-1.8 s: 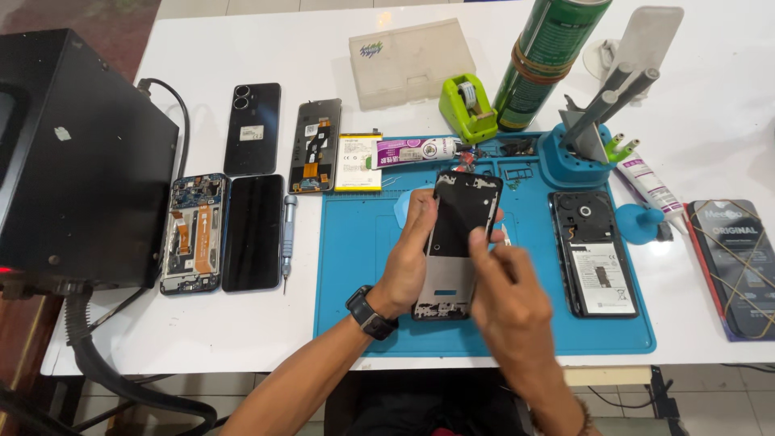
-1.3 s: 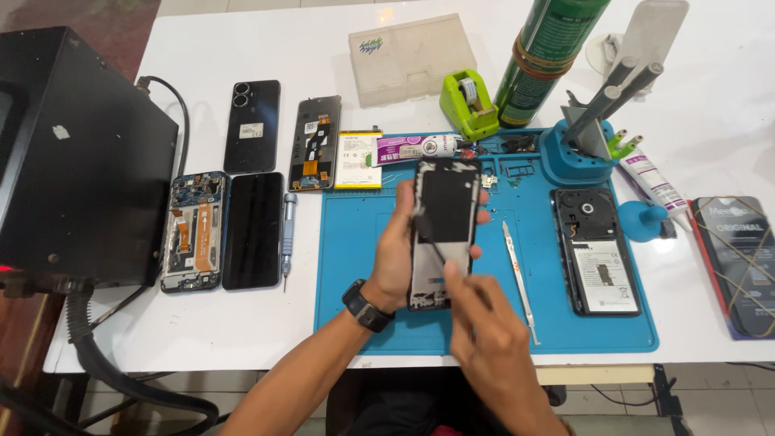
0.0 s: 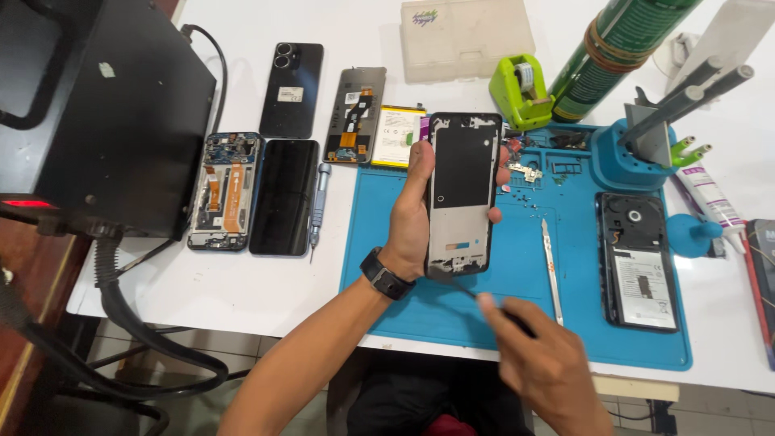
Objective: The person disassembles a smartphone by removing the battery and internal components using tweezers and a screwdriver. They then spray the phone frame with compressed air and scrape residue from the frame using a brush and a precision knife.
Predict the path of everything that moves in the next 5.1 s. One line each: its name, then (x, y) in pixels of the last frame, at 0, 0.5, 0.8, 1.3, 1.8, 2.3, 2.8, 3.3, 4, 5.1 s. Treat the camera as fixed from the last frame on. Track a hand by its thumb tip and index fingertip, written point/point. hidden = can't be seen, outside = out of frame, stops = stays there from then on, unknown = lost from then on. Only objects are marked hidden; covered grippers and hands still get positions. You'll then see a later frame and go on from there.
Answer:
black and silver phone frame: (461, 194) (465, 195) (475, 206) (485, 217) (499, 229) (497, 227) (490, 218) (476, 203) (461, 201) (464, 207)
black cleaning brush: (487, 302) (508, 275) (521, 258) (508, 264) (569, 185) (575, 204) (578, 230) (537, 241) (501, 249) (471, 240)
left hand: (413, 143)/(486, 140) (420, 140)/(496, 146) (434, 150)/(503, 150) (454, 158)/(527, 164) (470, 168)/(540, 182) (475, 168)/(511, 174) (461, 158)/(521, 161) (434, 151)/(501, 154) (412, 148)/(488, 152) (421, 151)/(495, 150)
right hand: (509, 330)/(494, 296) (535, 297)/(495, 273) (535, 278)/(504, 250) (547, 271)/(509, 247) (586, 216)/(562, 191) (570, 228)/(561, 196) (585, 258)/(576, 223) (527, 291)/(524, 245) (488, 293)/(486, 249) (475, 280)/(474, 243)

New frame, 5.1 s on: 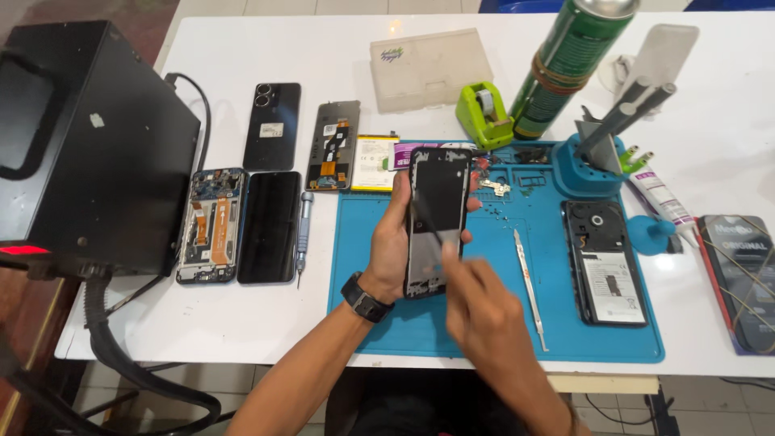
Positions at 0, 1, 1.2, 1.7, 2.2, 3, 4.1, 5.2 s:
black and silver phone frame: (437, 222) (417, 203) (429, 202) (423, 201) (427, 206) (428, 201) (420, 199) (460, 232)
black cleaning brush: (447, 252) (451, 322) (454, 318) (481, 310) (492, 272) (473, 310) (502, 294) (490, 209)
left hand: (395, 172)/(462, 168) (371, 160)/(441, 152) (390, 169)/(429, 147) (378, 163)/(431, 145) (376, 163)/(450, 157) (385, 175)/(422, 149) (371, 160)/(436, 145) (422, 191)/(459, 189)
right hand: (454, 290)/(449, 254) (467, 344)/(456, 305) (465, 346)/(457, 307) (477, 343)/(475, 306) (488, 316)/(484, 278) (479, 338)/(475, 301) (514, 321)/(504, 294) (494, 243)/(489, 210)

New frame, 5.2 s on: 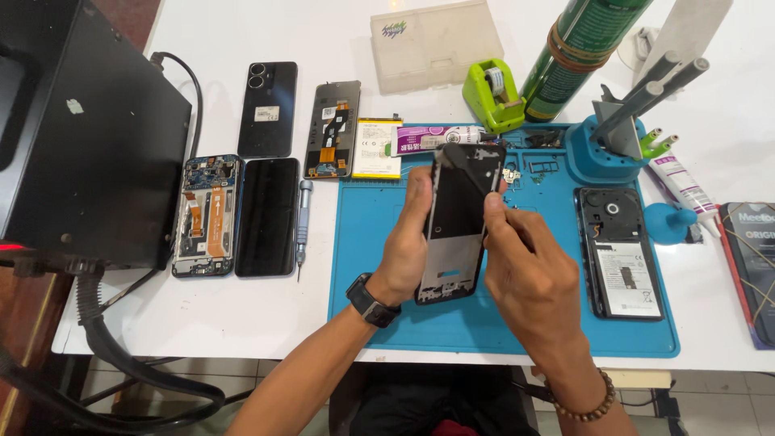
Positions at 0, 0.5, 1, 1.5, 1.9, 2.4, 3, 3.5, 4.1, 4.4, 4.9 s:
black and silver phone frame: (458, 223) (439, 206) (434, 198) (484, 214) (484, 215) (478, 216) (477, 219) (474, 223) (465, 222) (468, 209) (449, 202)
black cleaning brush: (489, 199) (502, 230) (581, 238) (563, 245) stops
silver precision screwdriver: (624, 114) (624, 114) (624, 114) (638, 112) (643, 178) (547, 207) (544, 209) (537, 214) (536, 224) (516, 240) (482, 278)
left hand: (415, 179)/(456, 176) (396, 159)/(441, 154) (389, 148)/(441, 134) (447, 152)/(518, 155) (451, 155)/(511, 154) (442, 169)/(478, 154) (443, 175)/(475, 165) (447, 181)/(471, 190) (437, 174)/(459, 185) (430, 160)/(467, 161) (400, 145)/(478, 146)
right hand: (495, 233)/(488, 198) (500, 260)/(498, 219) (572, 258)/(578, 244) (587, 124)/(606, 134) (576, 139)/(590, 135) (489, 176)/(518, 182) (492, 179)/(517, 187) (482, 184)/(507, 190) (470, 200)/(495, 206) (455, 217)/(480, 218) (431, 259)/(453, 256)

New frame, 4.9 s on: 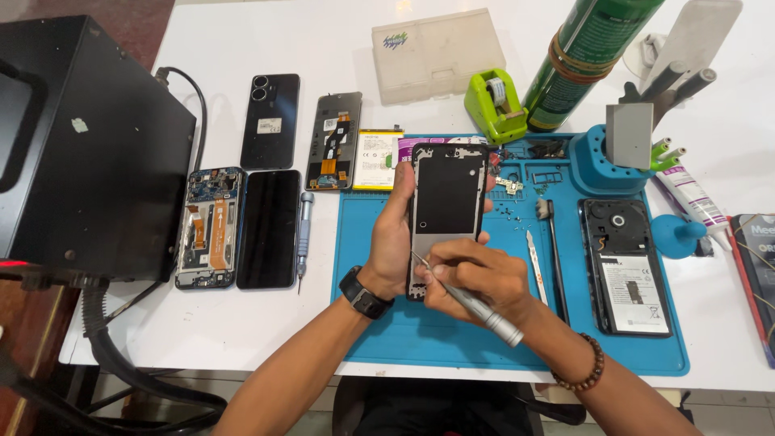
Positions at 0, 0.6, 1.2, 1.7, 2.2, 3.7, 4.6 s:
black and silver phone frame: (446, 220) (446, 223) (459, 226) stops
left hand: (396, 164)/(475, 164) (404, 162)/(474, 163) (431, 169)/(475, 172) (439, 170)/(471, 180) (447, 174)/(470, 184) (448, 175)/(476, 182) (445, 172)/(465, 185)
right hand: (427, 278)/(450, 276) (431, 306)/(442, 300) (436, 321)/(455, 304) (433, 307)/(444, 296) (431, 297)/(445, 288) (434, 306)/(453, 294) (424, 303)/(441, 292)

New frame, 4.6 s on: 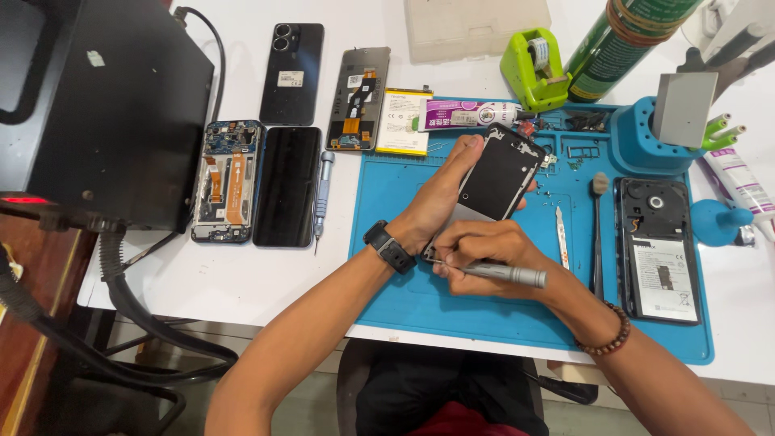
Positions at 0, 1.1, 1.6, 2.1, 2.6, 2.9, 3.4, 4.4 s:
black and silver phone frame: (484, 200) (490, 195) (489, 202) (500, 208) (495, 209) (497, 210) (495, 208) (502, 213)
silver precision screwdriver: (489, 270) (521, 239) (580, 203) (580, 202) (564, 215) (581, 200) (570, 204) (582, 215)
left hand: (476, 136)/(496, 152) (479, 143)/(506, 156) (480, 148)/(506, 157) (496, 151)/(524, 162) (492, 151)/(507, 171) (492, 156)/(513, 170) (487, 154)/(508, 170) (497, 162)/(517, 179)
right hand: (444, 274)/(464, 264) (469, 235)/(487, 231) (525, 172)/(548, 175) (534, 159)/(565, 166) (514, 175)/(543, 182) (537, 157)/(561, 165) (521, 166)/(552, 174) (538, 165)/(571, 179)

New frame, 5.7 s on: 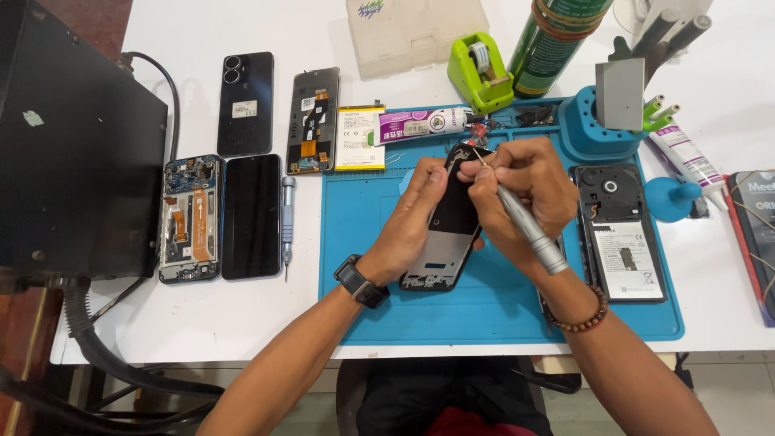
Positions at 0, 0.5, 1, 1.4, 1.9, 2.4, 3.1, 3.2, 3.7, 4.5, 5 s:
black and silver phone frame: (448, 220) (447, 206) (447, 209) (448, 212) (448, 209) (446, 208) (444, 207) (444, 207) (439, 206) stops
silver precision screwdriver: (522, 216) (540, 214) (534, 207) (531, 207) (529, 206) (532, 203) (533, 206) (532, 206) (515, 222) (493, 263) (498, 298)
left hand: (438, 171)/(462, 182) (398, 163)/(438, 146) (403, 171)/(434, 156) (419, 176)/(447, 170) (419, 177)/(445, 168) (414, 174)/(441, 165) (421, 176)/(443, 164) (422, 175)/(444, 164) (418, 174)/(440, 164) (412, 170)/(437, 156) (414, 169)/(438, 153)
right hand: (483, 163)/(505, 177) (503, 167)/(534, 175) (495, 159)/(523, 175) (492, 156)/(520, 174) (494, 156)/(517, 172) (497, 151)/(521, 169) (492, 159)/(516, 175) (489, 162)/(513, 178) (477, 180)/(503, 191) (460, 230)/(480, 234) (460, 282)/(480, 280)

